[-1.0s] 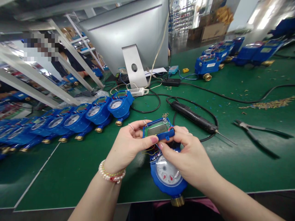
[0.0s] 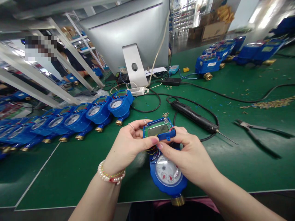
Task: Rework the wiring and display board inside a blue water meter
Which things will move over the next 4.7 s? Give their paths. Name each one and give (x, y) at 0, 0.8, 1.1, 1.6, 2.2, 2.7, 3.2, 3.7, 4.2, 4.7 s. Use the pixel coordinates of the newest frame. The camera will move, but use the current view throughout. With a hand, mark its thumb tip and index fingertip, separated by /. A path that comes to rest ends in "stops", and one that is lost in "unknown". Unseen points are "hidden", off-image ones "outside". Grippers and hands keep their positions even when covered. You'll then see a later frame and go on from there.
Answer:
bundle of thin colored wires: (153, 151) (153, 151) (153, 151) (153, 151) (153, 151) (153, 151) (153, 151) (156, 144) (156, 147) (160, 146)
left hand: (160, 139)/(152, 123) (158, 137)/(151, 123) (158, 138)/(152, 123) (160, 139)/(153, 122) (160, 140)/(153, 122) (159, 138)/(149, 122) (160, 135)/(150, 121) (161, 134)/(150, 120) (160, 135)/(149, 120) (159, 138)/(147, 119)
right hand: (159, 143)/(156, 147) (159, 143)/(158, 150) (160, 142)/(158, 148) (161, 142)/(157, 145) (160, 143)/(160, 149) (160, 141)/(160, 148) (160, 167)/(143, 155) (158, 156)/(150, 149) (161, 147)/(155, 148) (166, 147)/(167, 147)

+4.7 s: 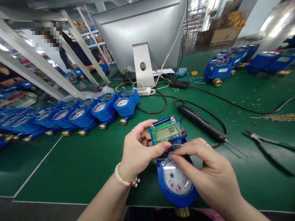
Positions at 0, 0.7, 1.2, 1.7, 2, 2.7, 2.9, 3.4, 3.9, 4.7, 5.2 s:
LCD display board in blue frame: (167, 132) (167, 131) (164, 130) (161, 129) (162, 129) (162, 128) (162, 128) (164, 128) (164, 129) (160, 127) (159, 128)
bundle of thin colored wires: (170, 152) (171, 151) (169, 148) (167, 149) (167, 149) (160, 151) (159, 151) (159, 152) (159, 152) (158, 152) (163, 150)
left hand: (169, 144)/(157, 122) (169, 141)/(158, 121) (167, 140)/(156, 121) (163, 138)/(154, 120) (164, 137)/(154, 120) (164, 137)/(154, 120) (163, 136)/(153, 120) (166, 135)/(155, 120) (168, 136)/(155, 120) (162, 132)/(152, 121) (160, 135)/(150, 121)
right hand: (176, 154)/(179, 155) (158, 147)/(161, 142) (171, 149)/(170, 153) (178, 158)/(174, 153) (174, 154)/(171, 144) (165, 155)/(159, 155) (166, 156)/(159, 146) (156, 148)/(158, 159) (153, 149)/(158, 161) (163, 165)/(161, 172) (180, 160)/(174, 161)

